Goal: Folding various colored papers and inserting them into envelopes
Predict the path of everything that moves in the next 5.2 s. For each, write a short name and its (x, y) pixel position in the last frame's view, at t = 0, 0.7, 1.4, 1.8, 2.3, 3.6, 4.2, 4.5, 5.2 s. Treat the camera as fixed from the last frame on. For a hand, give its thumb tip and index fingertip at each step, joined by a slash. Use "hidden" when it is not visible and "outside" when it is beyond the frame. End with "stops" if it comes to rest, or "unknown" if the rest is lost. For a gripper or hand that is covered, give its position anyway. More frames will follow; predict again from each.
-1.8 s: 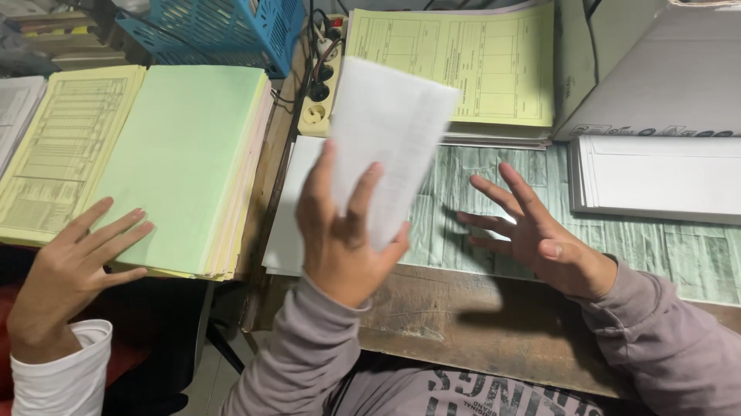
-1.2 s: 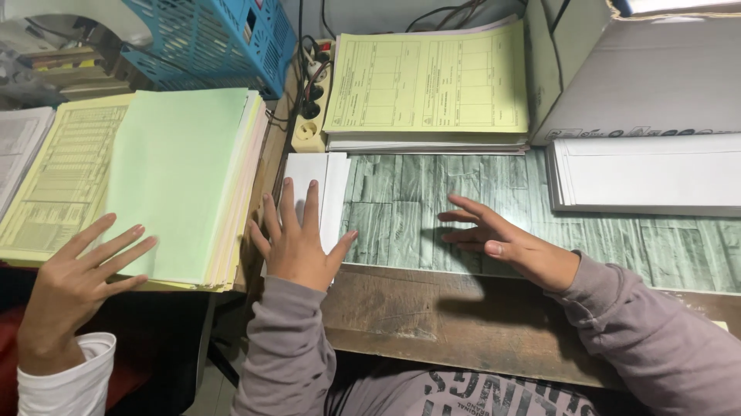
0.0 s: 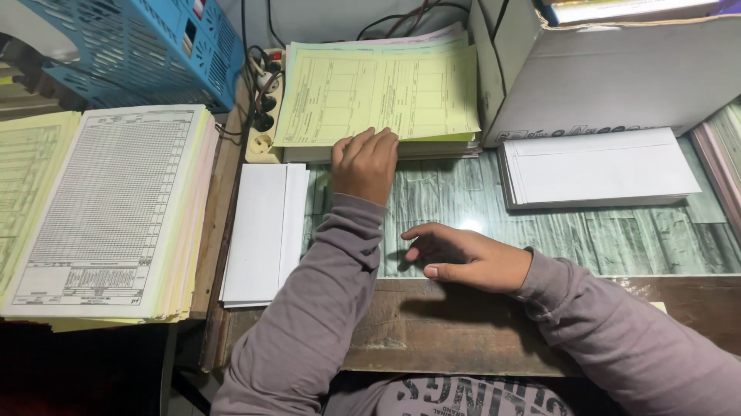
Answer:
yellow printed form: (380, 92) (430, 153) (419, 235) (434, 264) (425, 254) (408, 242) stops
left hand: (397, 143)/(396, 139) (406, 168)/(409, 159) (352, 248)/(344, 220) (404, 383)/(403, 379) (414, 289)/(415, 241) (416, 256)/(407, 205) (415, 256)/(409, 207) (416, 258)/(413, 206) (428, 267)/(418, 206)
right hand: (424, 271)/(399, 239) (495, 183)/(588, 110) (511, 191)/(488, 171) (510, 246)/(495, 184) (525, 201)/(508, 171) (462, 259)/(445, 229) (447, 261)/(437, 229) stops

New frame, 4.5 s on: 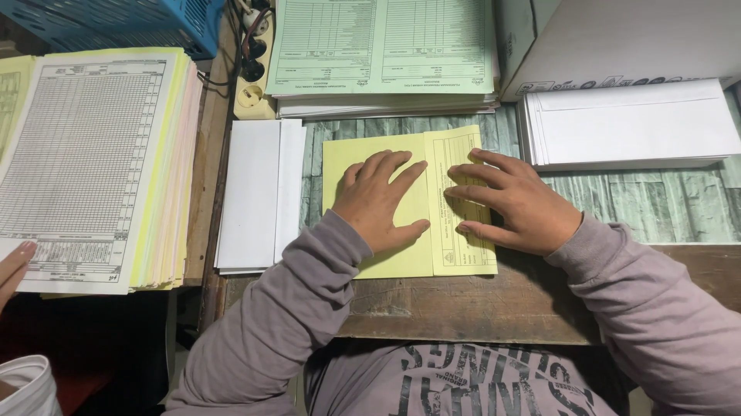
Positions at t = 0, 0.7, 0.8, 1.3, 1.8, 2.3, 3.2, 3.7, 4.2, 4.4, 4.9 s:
yellow printed form: (419, 206) (419, 204) (419, 204) (419, 205) (418, 204) (419, 207) (417, 203) (428, 196) (438, 162) (452, 189) (434, 205)
left hand: (425, 223)/(423, 167) (439, 233)/(428, 167) (439, 234)/(428, 167) (440, 237)/(427, 168) (441, 236)/(427, 165) (439, 235)/(428, 166) (439, 236)/(425, 166) (446, 210)/(415, 127) (231, 209)/(288, 89) (257, 184)/(347, 111) (431, 238)/(435, 189)
right hand: (456, 228)/(448, 194) (456, 227)/(445, 193) (456, 228)/(445, 193) (454, 207)/(447, 165) (484, 308)/(478, 241) (463, 187)/(469, 144) (464, 204)/(447, 144) (472, 200)/(488, 127) (508, 197)/(505, 173) (516, 196)/(511, 185) (482, 201)/(478, 178)

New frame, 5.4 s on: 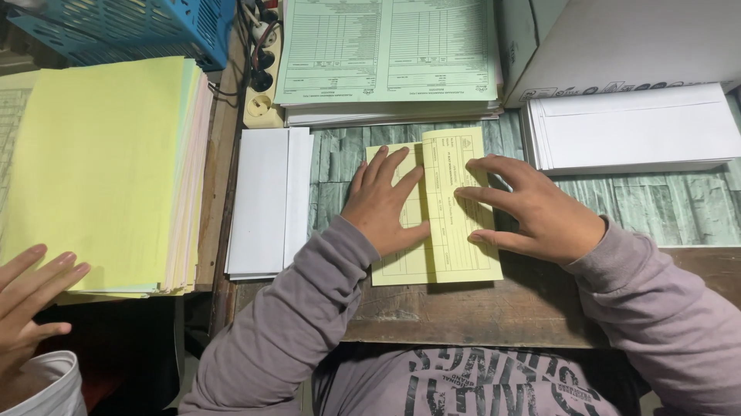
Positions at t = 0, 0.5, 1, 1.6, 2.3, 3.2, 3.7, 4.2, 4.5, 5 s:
yellow printed form: (435, 210) (426, 212) (426, 210) (425, 211) (424, 212) (427, 211) (429, 209) (431, 186) (435, 215) (449, 215)
left hand: (430, 225)/(422, 170) (434, 232)/(426, 158) (436, 238)/(427, 165) (436, 242)/(423, 166) (436, 244)/(423, 170) (436, 285)/(429, 158) (436, 283)/(426, 153) (326, 138)/(383, 137) (402, 192)/(379, 152) (421, 196)/(434, 145)
right hand: (475, 238)/(458, 194) (456, 244)/(446, 190) (456, 245)/(445, 184) (460, 242)/(451, 172) (455, 267)/(457, 192) (446, 207)/(461, 133) (466, 211)/(492, 141) (480, 194)/(480, 194) (479, 216)/(462, 197) (468, 221)/(463, 196)

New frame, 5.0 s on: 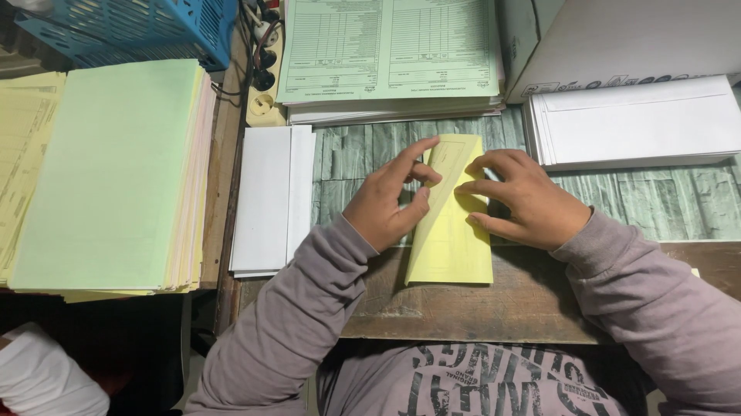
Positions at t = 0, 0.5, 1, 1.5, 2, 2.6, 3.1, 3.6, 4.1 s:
left hand: (422, 192)/(435, 141) (445, 215)/(450, 184) (448, 236)/(447, 169) (454, 240)/(452, 170) (463, 242)/(458, 168) (466, 243)/(451, 164) (444, 269)/(434, 181) (436, 338)/(441, 287) (468, 220)/(455, 192)
right hand: (469, 216)/(465, 192) (477, 218)/(469, 196) (475, 219)/(471, 181) (475, 219)/(471, 180) (473, 219)/(471, 179) (475, 219)/(471, 185) (475, 218)/(471, 187) (476, 220)/(465, 184) (550, 189)/(548, 172)

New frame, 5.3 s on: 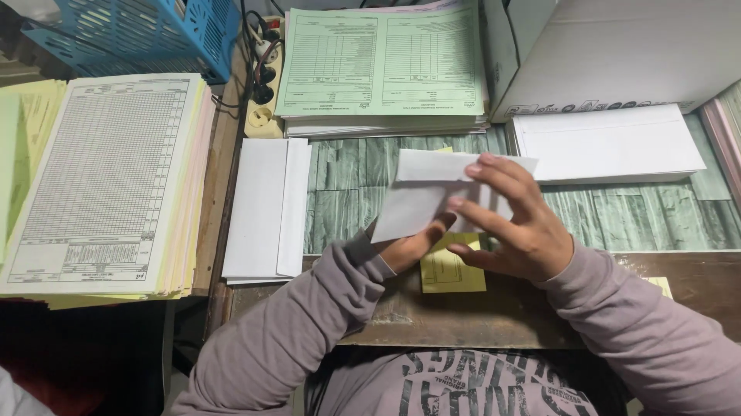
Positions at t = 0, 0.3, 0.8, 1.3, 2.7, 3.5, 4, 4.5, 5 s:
yellow printed form: (452, 245) (452, 245) (452, 245) (452, 245) (466, 225) (557, 178) (524, 171) (497, 179) (510, 181)
white envelope: (446, 194) (451, 201) (457, 182) (444, 182) (394, 153) (400, 155) (408, 157) (417, 157) (419, 154)
left hand: (458, 212)/(473, 194) (461, 233)/(464, 199) (425, 182)/(408, 148) (446, 206)/(368, 127) (397, 174)/(338, 113) (407, 170)/(343, 118) (417, 179)/(350, 120) (432, 188)/(357, 119) (442, 193)/(359, 121)
right hand: (448, 239)/(448, 201) (473, 240)/(519, 128) (491, 185)/(485, 166) (476, 195)/(485, 183) (467, 241)/(434, 217) (644, 165)/(512, 134) (507, 184)/(492, 134) (484, 193)/(480, 171) (483, 196)/(487, 174)

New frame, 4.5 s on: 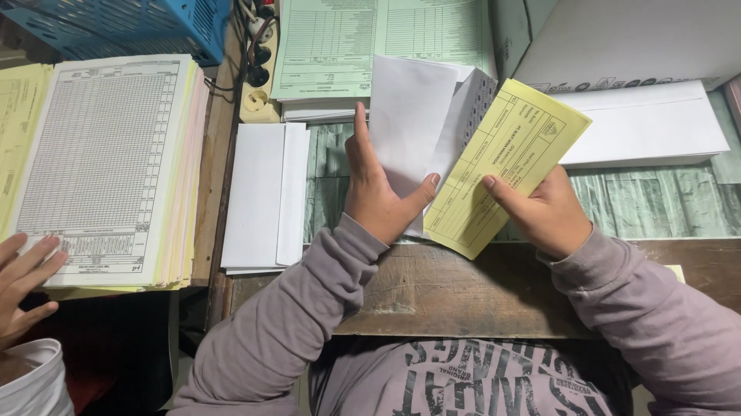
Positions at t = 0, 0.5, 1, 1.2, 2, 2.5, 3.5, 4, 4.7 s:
white envelope: (419, 144) (421, 141) (436, 149) (451, 149) (472, 173) (455, 167) (415, 147) (269, 184) (265, 185)
left hand: (435, 176)/(355, 104) (445, 182)/(357, 106) (459, 198)/(377, 113) (472, 210)/(389, 120) (436, 182)/(434, 135) (434, 184)/(407, 127) (420, 205)/(396, 119) (305, 207)/(267, 201) (443, 239)/(426, 209)
right hand: (489, 181)/(486, 159) (489, 185)/(493, 161) (490, 174)/(495, 170) (488, 182)/(495, 175) (488, 169)/(468, 154) (490, 179)/(486, 162) (490, 206)/(444, 169) (478, 198)/(440, 173) (459, 216)/(434, 202)

